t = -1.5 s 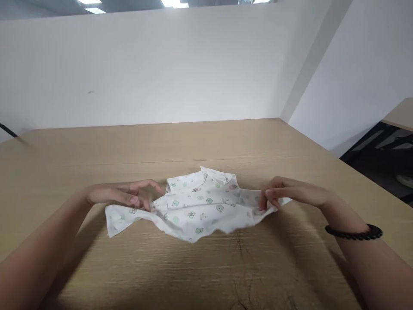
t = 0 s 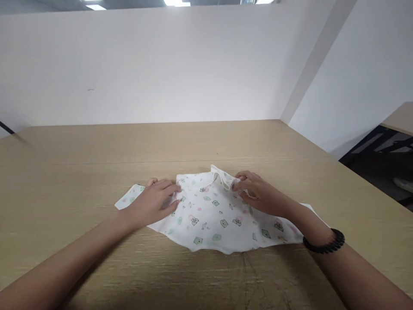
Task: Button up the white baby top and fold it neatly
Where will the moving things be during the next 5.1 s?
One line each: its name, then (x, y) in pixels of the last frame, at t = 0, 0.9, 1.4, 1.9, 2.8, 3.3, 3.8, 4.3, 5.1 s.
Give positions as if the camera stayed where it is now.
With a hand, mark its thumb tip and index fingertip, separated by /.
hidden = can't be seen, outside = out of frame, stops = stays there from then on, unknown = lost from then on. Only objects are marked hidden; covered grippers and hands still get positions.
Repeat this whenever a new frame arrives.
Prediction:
white patterned baby top: (209, 214) (206, 212) (207, 212) (206, 213) (200, 210) (204, 209) stops
left hand: (181, 202)/(181, 198) (179, 202)/(183, 181) (155, 206)/(145, 201) (127, 200)/(126, 189) (146, 181)/(152, 162) (188, 254)/(204, 211) (190, 235)/(203, 210) (190, 246)/(206, 210) (182, 261)/(198, 223)
right hand: (243, 196)/(233, 196) (228, 198)/(227, 178) (280, 206)/(291, 202) unknown

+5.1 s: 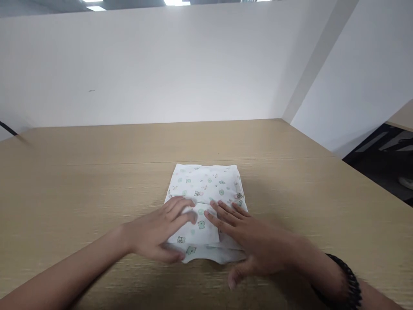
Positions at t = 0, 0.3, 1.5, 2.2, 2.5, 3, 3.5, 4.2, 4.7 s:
white patterned baby top: (206, 212) (206, 210) (204, 208) (202, 194) (201, 197) (200, 198) (206, 199) (207, 194) (206, 197)
left hand: (183, 264)/(200, 225) (183, 246)/(187, 252) (173, 226)/(191, 215) (177, 188)/(180, 198) (178, 194)/(180, 187) (173, 190)/(169, 184) (177, 189)/(177, 180) (174, 179)/(174, 171) (179, 181)/(178, 176)
right hand: (227, 288)/(205, 217) (236, 281)/(208, 224) (252, 219)/(223, 208) (234, 187)/(236, 198) (234, 187)/(230, 190) (232, 191)/(231, 178) (240, 189)/(237, 169) (245, 186)/(237, 181) (242, 192)/(236, 181)

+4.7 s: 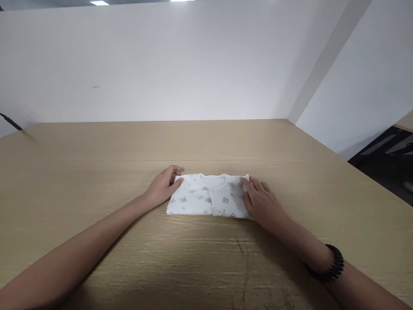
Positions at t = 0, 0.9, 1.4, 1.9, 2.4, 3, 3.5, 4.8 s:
left hand: (183, 179)/(182, 174) (204, 221)/(204, 194) (211, 227)/(209, 194) (177, 181)/(173, 174) (175, 179)/(173, 184) (175, 181)/(173, 185) (173, 176)/(175, 176) (187, 193)/(181, 176)
right hand: (247, 193)/(240, 181) (228, 207)/(232, 183) (219, 208)/(229, 184) (244, 186)/(249, 181) (246, 182)/(247, 182) (249, 180)/(254, 171) (236, 192)/(242, 168) (247, 192)/(251, 181)

